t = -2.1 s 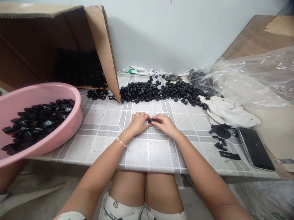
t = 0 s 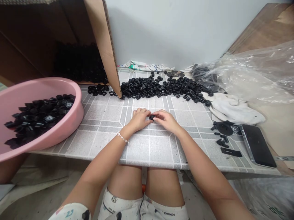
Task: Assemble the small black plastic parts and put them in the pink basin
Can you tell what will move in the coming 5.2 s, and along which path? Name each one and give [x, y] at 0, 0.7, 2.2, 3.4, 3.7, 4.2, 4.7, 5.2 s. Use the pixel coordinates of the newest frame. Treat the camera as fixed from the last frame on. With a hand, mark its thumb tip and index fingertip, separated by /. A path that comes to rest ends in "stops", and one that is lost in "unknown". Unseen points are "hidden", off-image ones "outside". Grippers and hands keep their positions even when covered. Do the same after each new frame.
small black plastic part: [152, 117] [153, 118] [155, 112] [157, 115] [157, 115] [150, 109] [154, 112] [156, 114]
left hand: [153, 121]/[151, 118] [153, 121]/[151, 118] [154, 116]/[155, 113] [155, 113]/[151, 115] [155, 114]/[152, 117] [151, 112]/[148, 108] [154, 115]/[153, 111] [155, 116]/[155, 112]
right hand: [154, 119]/[151, 116] [156, 121]/[152, 116] [156, 116]/[155, 112] [155, 116]/[154, 115] [155, 116]/[155, 118] [155, 113]/[156, 106] [155, 115]/[155, 111] [158, 111]/[160, 120]

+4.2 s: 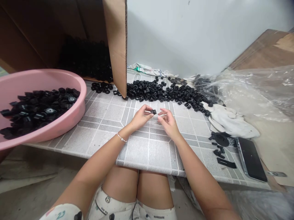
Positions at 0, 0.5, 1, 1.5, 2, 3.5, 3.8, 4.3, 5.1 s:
small black plastic part: [154, 112] [157, 115] [158, 118] [156, 115] [159, 121] [159, 115] [159, 116] [161, 118] [159, 116]
left hand: [154, 115]/[152, 111] [157, 118]/[156, 115] [158, 120]/[158, 116] [156, 116]/[153, 114] [161, 121]/[159, 119] [161, 118]/[162, 115] [161, 119]/[162, 115] [161, 120]/[162, 116] [162, 120]/[160, 118]
right hand: [158, 117]/[159, 110] [158, 118]/[158, 115] [161, 115]/[162, 124] [159, 117]/[159, 112] [160, 115]/[162, 125] [162, 115]/[161, 123] [163, 115]/[162, 125] [164, 113]/[162, 121] [162, 114]/[161, 123]

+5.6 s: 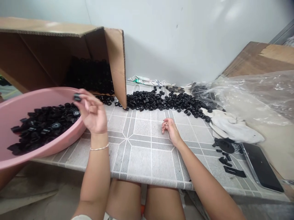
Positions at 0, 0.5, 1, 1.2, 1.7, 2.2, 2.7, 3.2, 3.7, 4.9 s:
small black plastic part: hidden hidden hidden [145, 119] [146, 122] [146, 126] [148, 123] [148, 126] [146, 121] [148, 122]
small black plastic part: hidden hidden hidden [183, 111] [152, 114] [148, 124] [149, 122] hidden hidden hidden
left hand: [82, 98]/[88, 92] [132, 104]/[137, 104] [142, 116]/[146, 111] [146, 121]/[151, 119] [148, 125]/[146, 119] [149, 130]/[147, 123] [150, 127]/[146, 121] [151, 130]/[148, 124] [149, 125]/[145, 119] [149, 126]/[149, 120]
right hand: [170, 119]/[164, 122] [164, 122]/[160, 125] [179, 112]/[178, 114] [182, 111]/[182, 110] [154, 115]/[155, 112] [148, 126]/[150, 125] [151, 123]/[149, 121] [149, 125]/[152, 125] [153, 121]/[151, 119] [149, 124]/[149, 121]

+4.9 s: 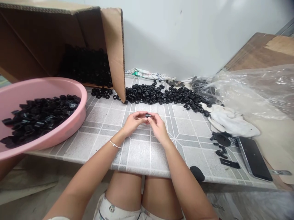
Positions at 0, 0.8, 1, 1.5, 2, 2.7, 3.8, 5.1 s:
small black plastic part: [147, 116] [149, 120] [149, 119] [90, 90] hidden hidden hidden hidden
small black plastic part: hidden hidden hidden hidden hidden [137, 111] [152, 117] [150, 116]
small black plastic part: hidden hidden hidden hidden hidden hidden [159, 113] [151, 116]
left hand: [148, 120]/[148, 113] [151, 123]/[152, 119] [149, 122]/[152, 117] [93, 91]/[96, 85] [128, 113]/[132, 109] [139, 114]/[140, 113] [153, 118]/[154, 115] [151, 119]/[152, 112]
right hand: [148, 118]/[148, 115] [152, 115]/[149, 122] [155, 112]/[148, 120] [154, 112]/[145, 120] [148, 117]/[142, 125] [176, 103]/[175, 105] [160, 114]/[159, 110] [152, 118]/[151, 115]

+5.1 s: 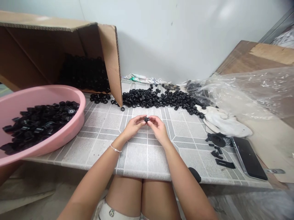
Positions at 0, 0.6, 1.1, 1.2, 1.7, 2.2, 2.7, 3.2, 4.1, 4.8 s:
small black plastic part: [146, 120] [151, 125] [146, 120] [147, 121] [148, 123] [145, 118] [144, 118] [147, 124] [59, 112] hidden
small black plastic ring: [123, 109] [123, 109] [123, 109] [123, 109] [123, 109] [123, 109] [123, 109] [123, 109] [123, 109] [133, 111]
left hand: [147, 123]/[148, 116] [150, 126]/[152, 127] [149, 122]/[150, 123] [149, 122]/[150, 123] [150, 124]/[147, 127] [147, 121]/[143, 119] [146, 121]/[143, 120] [150, 124]/[148, 129] [62, 116]/[54, 108] [127, 113]/[128, 113]
right hand: [148, 121]/[148, 119] [151, 119]/[152, 126] [148, 122]/[148, 120] [149, 122]/[148, 120] [150, 121]/[150, 125] [156, 116]/[151, 120] [154, 117]/[149, 121] [149, 122]/[149, 127] [147, 122]/[147, 120] [175, 109]/[175, 106]

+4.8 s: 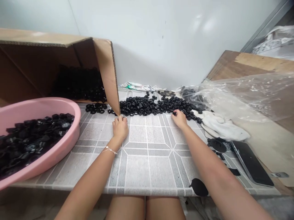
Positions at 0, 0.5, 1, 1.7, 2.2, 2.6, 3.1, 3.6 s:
small black plastic ring: [132, 122] [140, 123] [145, 127] [146, 130] [147, 127] [147, 129] [145, 126] [143, 125]
small black plastic part: [175, 113] [153, 118] [147, 127] hidden hidden hidden hidden hidden
left hand: [126, 123]/[127, 123] [140, 123]/[142, 119] [145, 129]/[145, 122] [148, 131]/[146, 128] [144, 127]/[146, 128] [145, 127]/[148, 130] [146, 129]/[143, 125] [144, 127]/[141, 124]
right hand: [174, 116]/[173, 113] [153, 120]/[156, 118] [147, 130]/[149, 127] [147, 130]/[149, 130] [146, 130]/[145, 127] [146, 130]/[147, 131] [149, 129]/[146, 125] [149, 129]/[146, 125]

